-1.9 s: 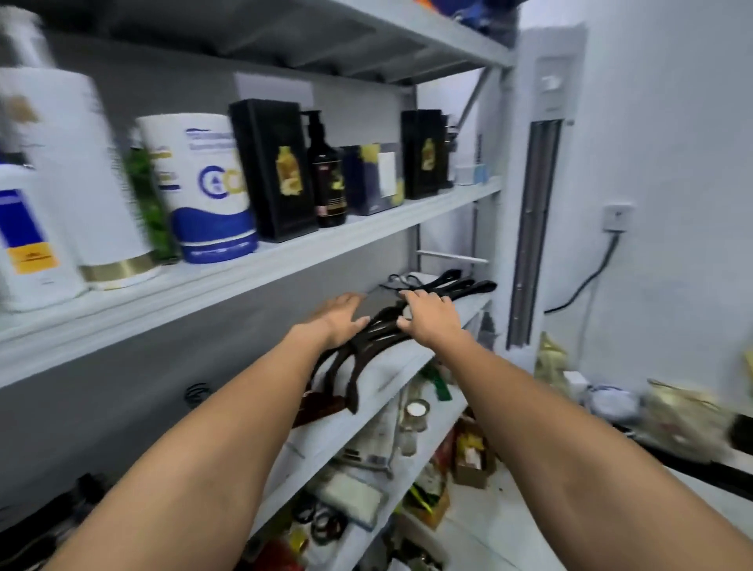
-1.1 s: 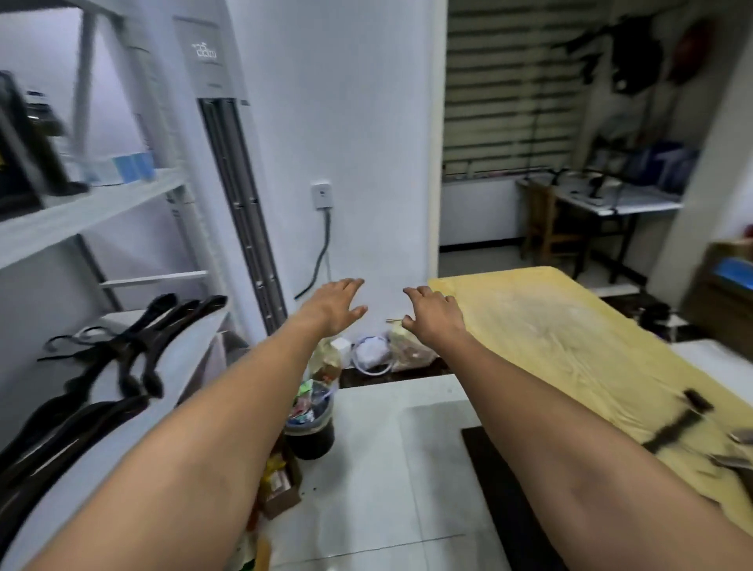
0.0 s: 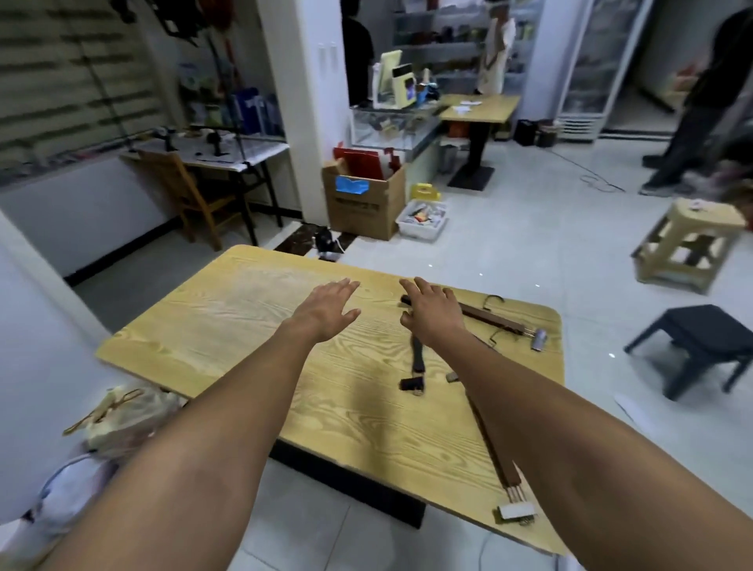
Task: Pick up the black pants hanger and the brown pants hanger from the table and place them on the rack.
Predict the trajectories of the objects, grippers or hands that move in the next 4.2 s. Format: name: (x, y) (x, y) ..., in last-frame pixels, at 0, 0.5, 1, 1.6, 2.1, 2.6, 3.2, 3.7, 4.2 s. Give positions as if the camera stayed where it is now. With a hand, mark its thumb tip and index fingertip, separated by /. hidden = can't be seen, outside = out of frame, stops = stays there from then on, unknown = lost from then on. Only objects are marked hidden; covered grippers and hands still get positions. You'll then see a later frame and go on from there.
black pants hanger: (416, 347) (416, 347) (416, 347) (419, 343) (409, 346) (400, 346) (415, 375) (415, 400) (413, 395)
left hand: (358, 307)/(355, 278) (419, 314)/(423, 291) (426, 328)/(434, 308) (408, 337)/(429, 330) (411, 348)/(422, 334) (406, 351)/(408, 340) (422, 379)/(415, 366) (422, 406)/(416, 390) (421, 400)/(416, 386)
right hand: (403, 312)/(403, 276) (457, 317)/(460, 288) (468, 324)/(472, 302) (461, 341)/(467, 323) (460, 337)/(467, 324) (460, 341)/(467, 328) (495, 395)/(503, 385) (497, 443)/(511, 430) (510, 450)/(510, 434)

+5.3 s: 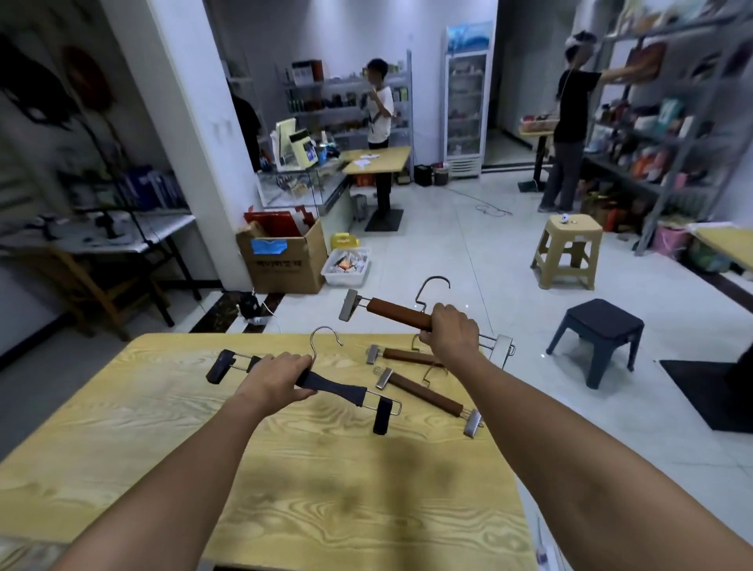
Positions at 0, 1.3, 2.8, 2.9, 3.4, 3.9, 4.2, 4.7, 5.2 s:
black pants hanger: (306, 379) outside hidden hidden hidden hidden hidden hidden hidden
brown wooden pants hanger: (426, 321) (152, 432) hidden hidden hidden hidden hidden hidden hidden
left hand: (316, 385)/(303, 374) outside unknown
right hand: (425, 330)/(437, 320) (158, 448)/(171, 412) unknown

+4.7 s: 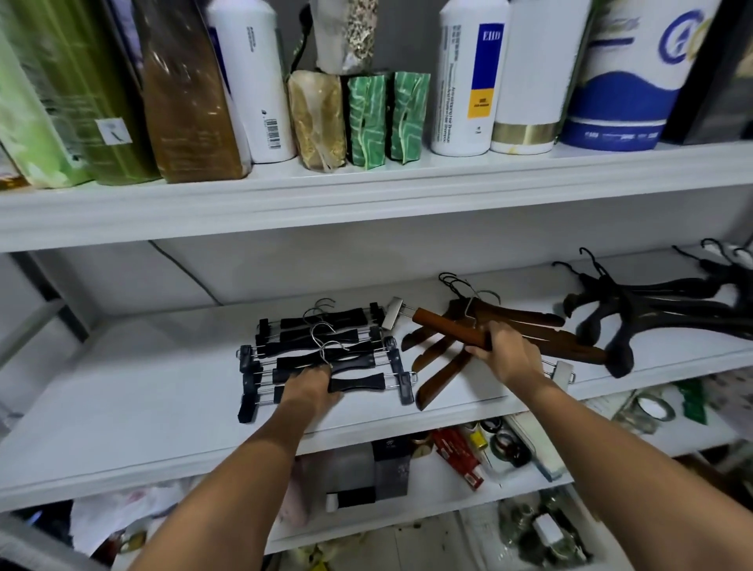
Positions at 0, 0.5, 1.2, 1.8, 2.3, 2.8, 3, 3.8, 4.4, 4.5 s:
brown wooden pants hanger: (473, 337) (451, 328) (332, 335) (200, 350) (113, 379) (117, 387) (114, 388) (55, 400) stops
left hand: (343, 388)/(330, 379) (329, 384)/(315, 370) (164, 400)/(146, 364) (85, 351)/(65, 312) (62, 354)/(58, 315) (52, 371)/(51, 335) (49, 373)/(51, 337) (97, 360)/(102, 322) (284, 308)/(293, 269) (323, 306)/(332, 266)
right hand: (467, 345)/(482, 335) (440, 339)/(455, 329) (324, 344)/(337, 327) (221, 354)/(237, 340) (159, 382)/(175, 365) (157, 390)/(176, 372) (159, 390)/(174, 372) (188, 346)/(186, 318) (360, 306)/(370, 280) (399, 304)/(413, 281)

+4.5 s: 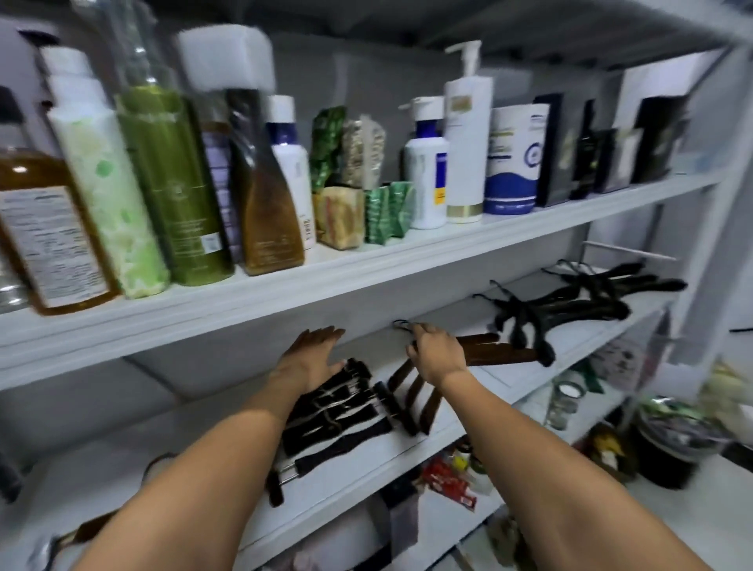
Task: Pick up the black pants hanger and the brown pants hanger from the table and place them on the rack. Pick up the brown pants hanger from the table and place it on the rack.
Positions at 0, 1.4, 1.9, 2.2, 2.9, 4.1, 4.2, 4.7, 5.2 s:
left hand: (348, 358)/(343, 324) outside outside outside outside unknown
right hand: (409, 341)/(411, 323) outside outside outside unknown

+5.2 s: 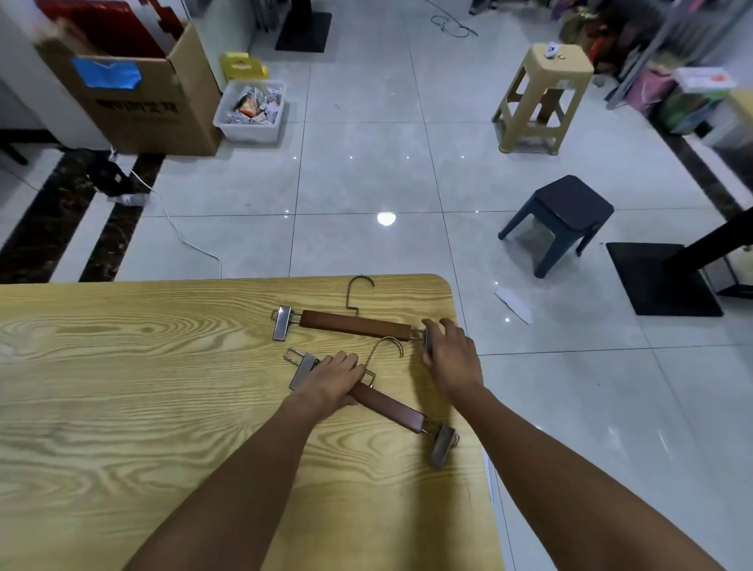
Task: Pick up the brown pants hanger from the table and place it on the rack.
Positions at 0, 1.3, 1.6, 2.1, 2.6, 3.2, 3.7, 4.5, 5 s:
brown wooden pants hanger: (369, 397) (283, 406) (289, 406) (288, 426) (246, 531) outside hidden hidden hidden
brown wooden pants hanger: (355, 325) (353, 333) (353, 341) (376, 342) (383, 351) outside hidden hidden hidden
left hand: (359, 392)/(362, 368) (285, 406)/(281, 385) (292, 408)/(287, 384) (295, 426)/(289, 394) (257, 515)/(234, 474) outside unknown
right hand: (427, 344)/(428, 315) (383, 332)/(377, 319) (384, 343)/(377, 329) (377, 351)/(390, 338) (378, 359)/(396, 341) outside/(86, 555) unknown

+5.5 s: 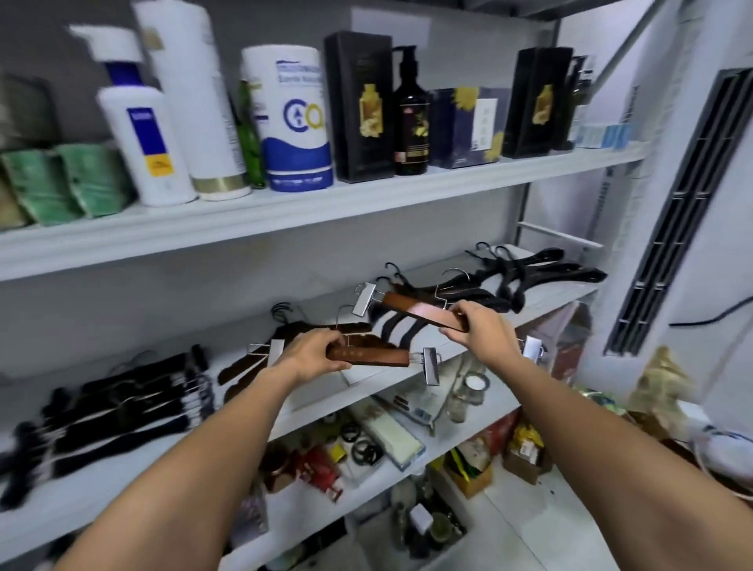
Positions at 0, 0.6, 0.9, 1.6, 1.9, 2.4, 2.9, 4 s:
brown wooden pants hanger: (351, 354) (182, 421) (83, 452) outside outside outside outside outside
brown wooden pants hanger: (444, 317) (288, 352) (221, 362) (35, 414) outside outside outside outside
left hand: (352, 363)/(344, 350) (185, 433)/(167, 418) (79, 468)/(66, 449) outside outside outside outside outside
right hand: (438, 329)/(449, 315) (285, 366)/(295, 347) (214, 375)/(229, 356) (21, 432)/(52, 401) outside outside outside outside

